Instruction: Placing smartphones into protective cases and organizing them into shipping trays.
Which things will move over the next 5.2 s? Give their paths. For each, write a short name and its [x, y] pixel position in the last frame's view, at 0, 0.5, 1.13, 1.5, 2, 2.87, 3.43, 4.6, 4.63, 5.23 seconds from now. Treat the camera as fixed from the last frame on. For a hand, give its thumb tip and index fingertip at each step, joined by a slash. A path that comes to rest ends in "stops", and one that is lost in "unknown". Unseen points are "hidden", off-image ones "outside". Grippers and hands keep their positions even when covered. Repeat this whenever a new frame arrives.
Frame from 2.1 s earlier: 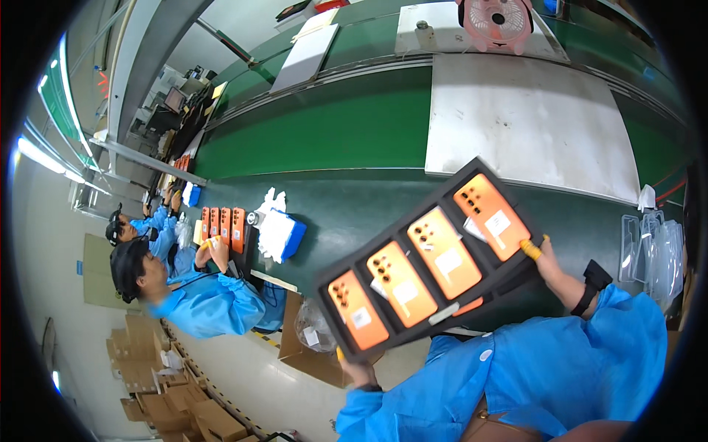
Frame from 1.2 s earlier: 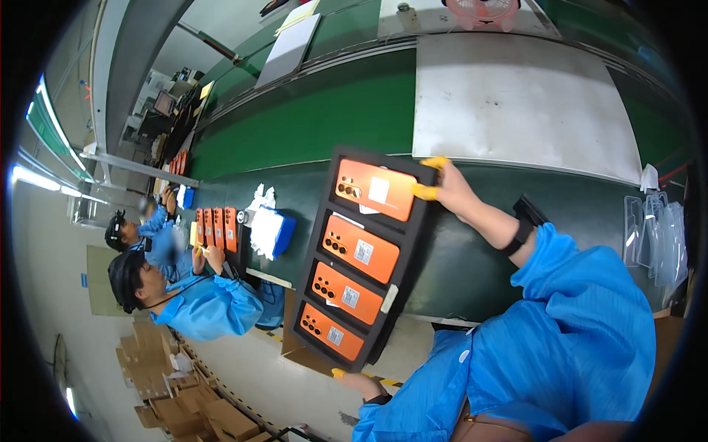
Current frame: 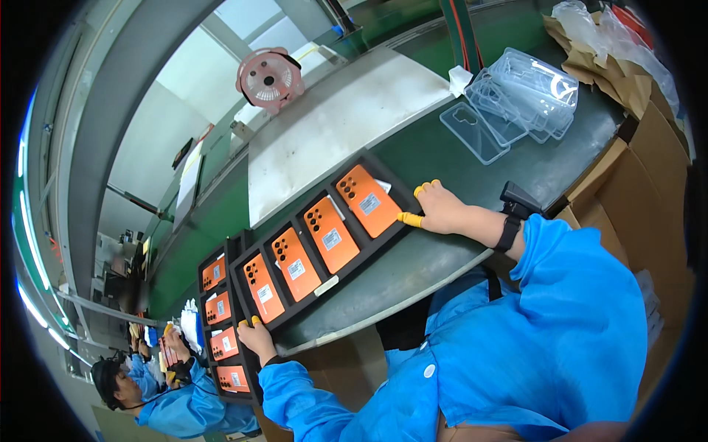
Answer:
black foam tray: [316, 245] [335, 243] stops
orange smartphone: [368, 201] [381, 191] [381, 191] [408, 193] [427, 167] [485, 185] [463, 184] [382, 217] [386, 215] [398, 194]
orange smartphone: [331, 234] [349, 228] stops
clear phone case: [473, 133] [460, 147] [471, 197] [493, 193] [496, 204] [477, 204] [456, 206] [377, 228] [382, 225] [399, 205]
left hand: [254, 318]/[246, 322] [377, 263]/[361, 251] [420, 246]/[399, 233] [424, 240]/[389, 231] [409, 200]/[409, 185] [467, 244]/[438, 195] [443, 230]/[426, 219] [363, 251]/[368, 244] [366, 249]/[371, 242] [383, 238]/[361, 242]
right hand: [402, 219]/[422, 200] [469, 167]/[470, 157] [457, 189]/[452, 182] [472, 196]/[464, 190] [449, 177]/[437, 178] [495, 234]/[470, 174] [464, 242]/[454, 171] [403, 210]/[403, 199] [403, 206]/[401, 194] [491, 143]/[492, 132]

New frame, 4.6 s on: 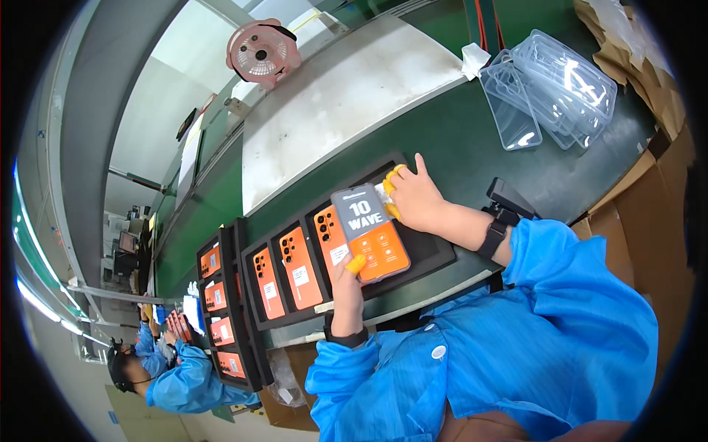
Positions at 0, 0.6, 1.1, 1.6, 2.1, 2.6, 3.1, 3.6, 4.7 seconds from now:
orange smartphone: [371, 233] [386, 208] stops
orange smartphone: [331, 241] [331, 241] [334, 241] [365, 210] [485, 210] [485, 198] [448, 221] [432, 240] [340, 240]
clear phone case: [371, 233] [391, 210] [391, 210] hidden hidden hidden hidden hidden hidden
clear phone case: [511, 106] [497, 102] [471, 194] [485, 203] [485, 203] [477, 197] [447, 220] [437, 235] [342, 236]
left hand: [354, 255]/[361, 246] [374, 243]/[350, 246] [361, 260]/[339, 260] [361, 236]/[358, 221] [457, 238]/[443, 190] [472, 243]/[432, 192] [431, 243]/[415, 242] [412, 260]/[395, 244] [328, 259]/[311, 265]
right hand: [397, 206]/[397, 192] [501, 141]/[504, 127] [507, 227]/[487, 213] [466, 203]/[458, 173] [505, 224]/[502, 204] [487, 231]/[485, 164] [445, 243]/[439, 181] [434, 246]/[444, 212] [555, 82]/[562, 72]

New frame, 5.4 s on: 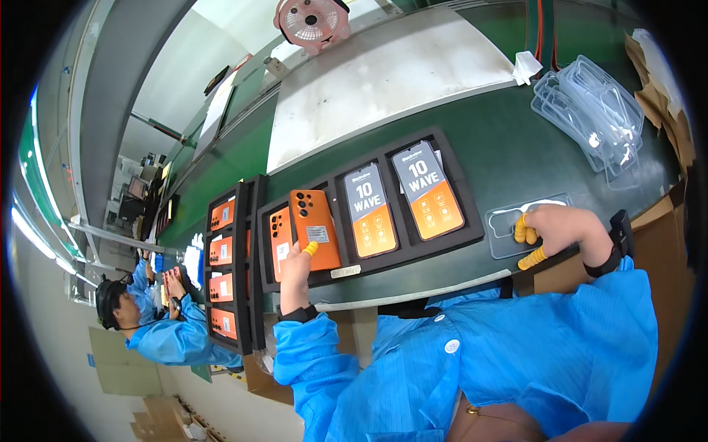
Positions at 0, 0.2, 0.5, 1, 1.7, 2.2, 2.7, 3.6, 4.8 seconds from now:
orange smartphone: [314, 229] [356, 192] [507, 165] [518, 222] [514, 216] [519, 225] [493, 218] [472, 228] [286, 251]
clear phone case: [525, 227] [530, 223] [530, 223] [530, 223] [502, 241] [517, 228] [493, 219] [471, 228] [298, 245]
left hand: [310, 245]/[307, 239] [347, 221]/[348, 204] [490, 245]/[472, 195] [493, 252]/[484, 201] [482, 262]/[469, 211] [483, 262]/[469, 215] [483, 264]/[451, 215] [450, 243]/[431, 235] [303, 290]/[318, 285]
right hand: [527, 261]/[524, 240] [499, 204]/[492, 184] [508, 179]/[507, 162] [520, 250]/[520, 185] [523, 234]/[512, 204] [515, 250]/[504, 216] [483, 258]/[484, 185] [492, 244]/[503, 215] [327, 231]/[325, 208]

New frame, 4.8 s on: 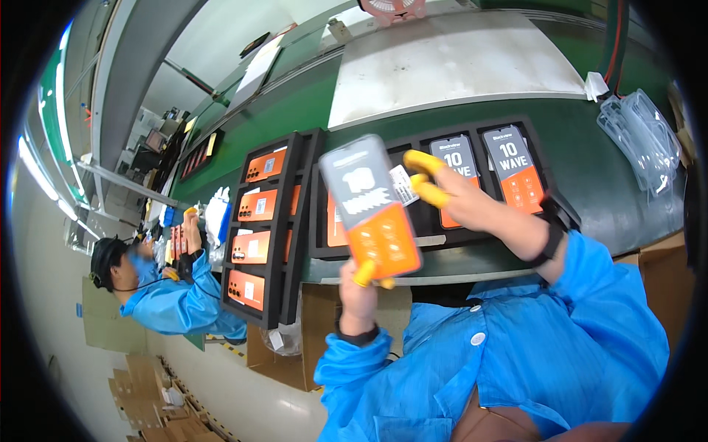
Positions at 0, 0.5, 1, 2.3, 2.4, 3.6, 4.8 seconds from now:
orange smartphone: [370, 207] [387, 191] [394, 190] stops
orange smartphone: [335, 221] [335, 221] [335, 221] [582, 222] [580, 222] [535, 216] [465, 255]
clear phone case: [370, 207] [390, 191] [385, 196] hidden hidden hidden hidden
clear phone case: hidden hidden [651, 129] [590, 215] [588, 215] [556, 209] [464, 255]
left hand: [376, 257]/[389, 254] [368, 212]/[380, 217] [336, 225]/[317, 226] [558, 243]/[558, 181] [557, 245]/[560, 184] [529, 233]/[514, 220] [443, 288]/[433, 252]
right hand: [416, 193]/[409, 170] [418, 179]/[418, 168] [621, 134]/[635, 121] [606, 213]/[612, 202] [604, 223]/[611, 212] [547, 253]/[560, 170] [468, 282]/[478, 252]

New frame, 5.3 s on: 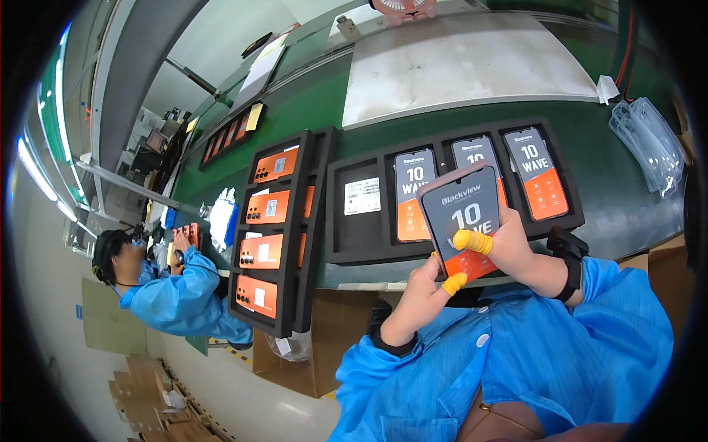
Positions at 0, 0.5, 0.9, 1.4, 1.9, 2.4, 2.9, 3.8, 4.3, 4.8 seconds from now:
black foam tray: [269, 229] [269, 229] [269, 229] [266, 229] [265, 223] [415, 194] [448, 182] [435, 187] stops
orange smartphone: [465, 222] [365, 210] [332, 206] [357, 206] [357, 206] hidden hidden hidden hidden hidden
orange smartphone: [277, 165] [277, 165] [277, 165] [274, 166] [271, 161] [479, 134] [522, 172] [502, 166] [486, 153] [544, 159]
orange smartphone: [268, 207] [268, 207] [268, 207] [266, 208] [260, 206] [435, 177] [474, 177] stops
clear phone case: [465, 222] [365, 210] [332, 206] [357, 206] [357, 206] hidden hidden hidden hidden hidden
clear phone case: hidden hidden hidden hidden hidden hidden hidden [668, 117] [642, 214] [642, 214]
left hand: [460, 272]/[454, 255] [367, 257]/[368, 242] [317, 231]/[325, 222] [289, 249]/[269, 248] [279, 265]/[262, 260] [399, 279]/[392, 261] [401, 258]/[394, 233] [525, 206]/[497, 190] [513, 157]/[511, 143] [561, 163]/[556, 147]
right hand: [458, 239]/[457, 215] [398, 188]/[389, 182] [372, 189]/[366, 177] [473, 169]/[461, 143] [498, 186]/[488, 163] [549, 112]/[518, 127] [560, 217]/[572, 221] [661, 137]/[666, 139] [603, 213]/[595, 195] [590, 165]/[578, 149]

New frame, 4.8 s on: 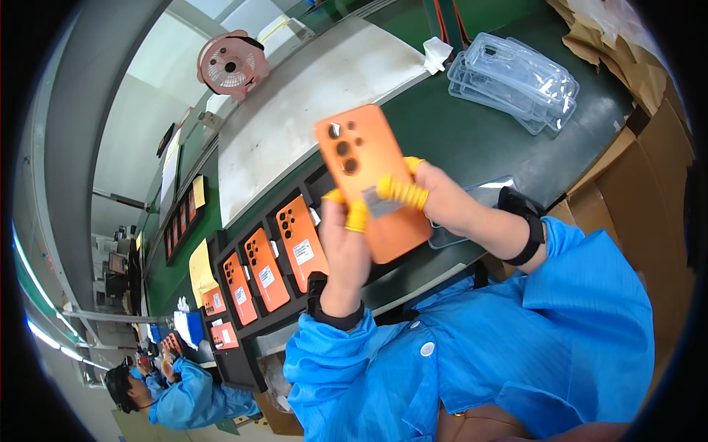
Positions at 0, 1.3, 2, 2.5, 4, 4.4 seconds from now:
orange smartphone: [373, 183] [470, 201] [429, 216] [376, 203] [342, 204] [342, 204]
orange smartphone: [302, 243] [302, 243] [302, 243] [302, 243] [304, 238] [394, 185]
clear phone case: [473, 210] [467, 203] [428, 217] [375, 203] [342, 204] [342, 204]
left hand: [351, 205]/[346, 188] [448, 245]/[427, 184] [409, 241]/[393, 233] [416, 253]/[404, 253] [301, 247]/[296, 245] [387, 218]/[377, 199]
right hand: [390, 185]/[385, 166] [494, 224]/[476, 156] [441, 232]/[450, 191] [389, 228]/[390, 198] [476, 229]/[469, 207] [410, 165]/[398, 156]

